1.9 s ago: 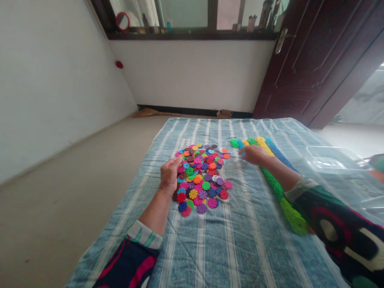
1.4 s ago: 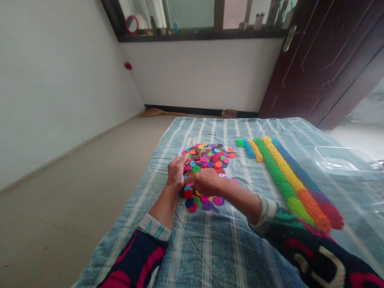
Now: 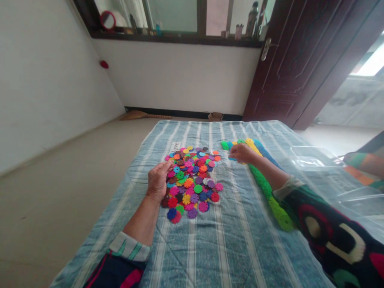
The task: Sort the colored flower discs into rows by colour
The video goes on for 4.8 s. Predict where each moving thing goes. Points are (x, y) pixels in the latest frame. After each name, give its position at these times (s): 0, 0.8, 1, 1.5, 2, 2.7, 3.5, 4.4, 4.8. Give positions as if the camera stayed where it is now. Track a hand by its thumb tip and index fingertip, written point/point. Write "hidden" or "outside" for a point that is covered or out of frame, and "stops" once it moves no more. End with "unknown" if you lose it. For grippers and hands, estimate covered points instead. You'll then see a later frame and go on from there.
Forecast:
right hand: (230, 156)/(231, 158) (237, 161)/(231, 157) stops

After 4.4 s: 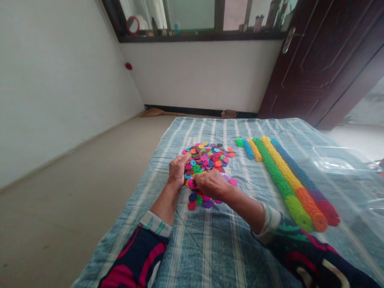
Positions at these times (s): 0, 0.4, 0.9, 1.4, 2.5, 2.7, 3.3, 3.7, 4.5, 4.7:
right hand: (201, 181)/(199, 182) (210, 177)/(210, 177) (219, 175)/(218, 173) (253, 148)/(252, 151) (253, 153)/(250, 150) (251, 157)/(245, 153) (251, 158)/(246, 154) (234, 179)/(233, 179) (232, 211)/(236, 220) (232, 213)/(235, 221)

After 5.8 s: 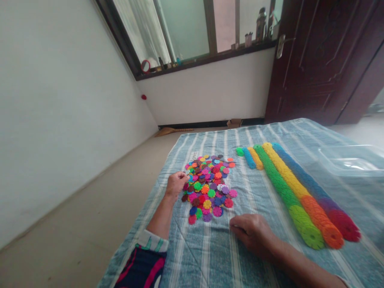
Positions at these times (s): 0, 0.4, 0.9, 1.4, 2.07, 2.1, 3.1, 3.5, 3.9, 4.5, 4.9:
light blue flower disc: (196, 178) (196, 178) (194, 178) (195, 178) (195, 179) (194, 179) (189, 178) (189, 180) (192, 174) (253, 162) (256, 161)
left hand: (190, 177)/(187, 180) (189, 179)/(189, 179) (190, 176)/(192, 176) (195, 179)/(194, 182) (195, 178)/(193, 181) (195, 178)/(192, 181) (188, 177)/(187, 176) (187, 179)/(186, 180) (192, 173)/(189, 173) (245, 163)/(248, 163) (248, 162)/(252, 161)
right hand: (234, 227)/(237, 237) (234, 227)/(237, 237) (234, 227)/(238, 237) (234, 227)/(237, 237) (233, 227)/(237, 236) (233, 227)/(237, 236) (233, 226)/(237, 235) (233, 226)/(237, 234) (232, 225)/(235, 231) (230, 221)/(226, 222) (229, 220)/(225, 220)

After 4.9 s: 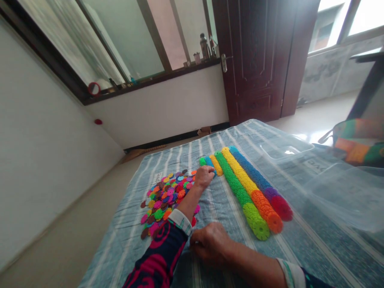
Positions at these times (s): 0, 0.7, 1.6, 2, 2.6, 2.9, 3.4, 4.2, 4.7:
yellow flower disc: hidden hidden hidden hidden (149, 216) (179, 196) (221, 175) stops
left hand: (212, 174)/(215, 172) (213, 178)/(213, 177) (151, 220)/(155, 221) (148, 217)/(150, 218) (152, 217)/(152, 217) (179, 196)/(181, 196) (220, 175)/(222, 176) (217, 174)/(219, 172) (214, 175)/(216, 174)
right hand: (194, 249)/(192, 249) (197, 249)/(194, 252) (198, 250)/(198, 254) (199, 250)/(199, 255) (198, 249)/(197, 254) (199, 233)/(197, 240) (202, 222)/(200, 229) stops

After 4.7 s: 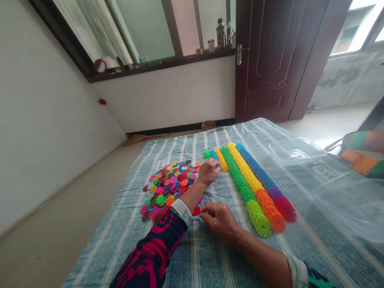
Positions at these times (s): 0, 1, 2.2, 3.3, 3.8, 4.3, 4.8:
yellow flower disc: hidden (146, 197) (208, 176) (224, 170) stops
left hand: (218, 168)/(220, 168) (147, 200)/(148, 202) (205, 177)/(205, 180) (222, 171)/(220, 170) (223, 172)/(221, 170) (220, 171)/(220, 170) (163, 192)/(163, 196)

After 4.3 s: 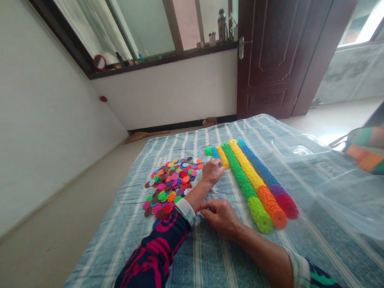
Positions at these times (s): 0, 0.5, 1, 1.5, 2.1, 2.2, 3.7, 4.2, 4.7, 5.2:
yellow flower disc: (173, 217) (173, 217) (174, 217) (173, 217) (174, 219) (176, 216) (227, 168) stops
left hand: (221, 167)/(221, 166) (164, 188)/(164, 192) (174, 220)/(176, 217) (173, 219)/(172, 218) (176, 217)/(171, 219) (181, 211)/(177, 213) (204, 167)/(207, 169) (181, 213)/(182, 211) (181, 211)/(182, 208) (185, 210)/(185, 206)

